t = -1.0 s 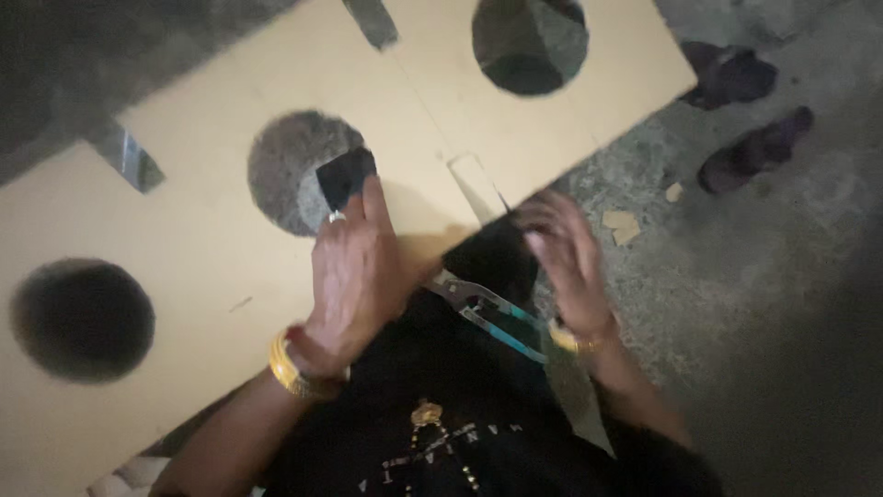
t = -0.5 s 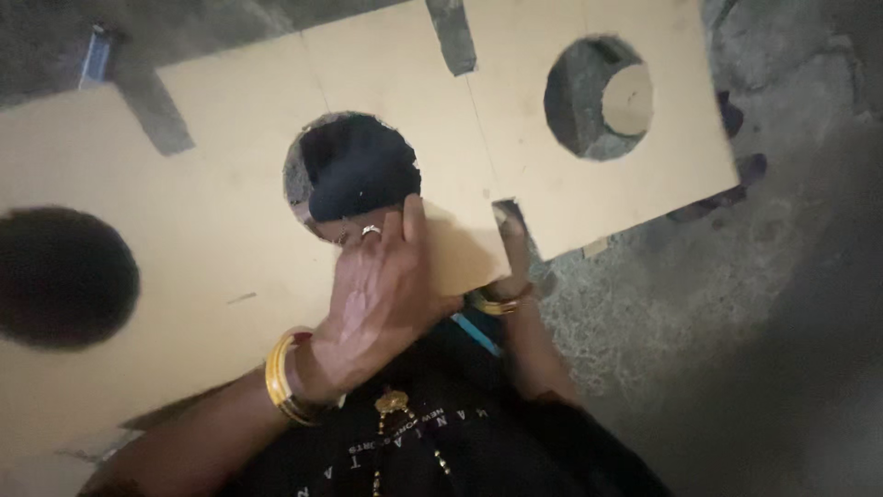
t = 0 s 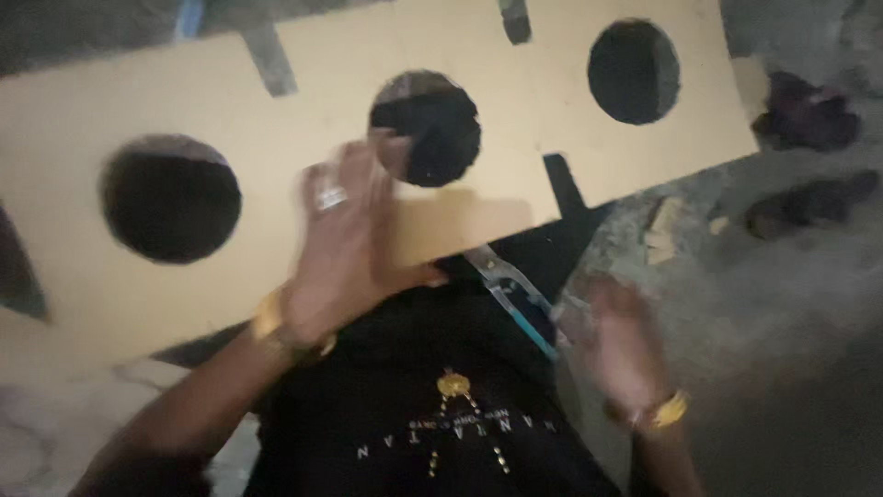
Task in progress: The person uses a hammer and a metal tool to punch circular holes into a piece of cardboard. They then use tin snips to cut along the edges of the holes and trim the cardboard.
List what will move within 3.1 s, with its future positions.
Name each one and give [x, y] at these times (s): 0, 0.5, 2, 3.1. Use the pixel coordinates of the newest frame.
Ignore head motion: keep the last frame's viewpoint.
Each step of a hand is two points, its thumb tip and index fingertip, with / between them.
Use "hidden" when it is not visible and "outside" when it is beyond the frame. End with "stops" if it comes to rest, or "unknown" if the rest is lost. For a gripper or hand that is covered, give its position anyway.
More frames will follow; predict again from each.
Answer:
large cardboard sheet with round holes: [345, 149] [374, 137] [521, 108] [518, 125]
tin snips with teal handles: [513, 297] [543, 297] [583, 269] [582, 264]
left hand: [442, 286]/[396, 155] [340, 286]/[293, 170] [477, 231]/[491, 135] [469, 262]/[486, 167]
right hand: [580, 315]/[604, 279] [559, 333]/[571, 308] [557, 314]/[557, 312] [554, 302]/[561, 327]

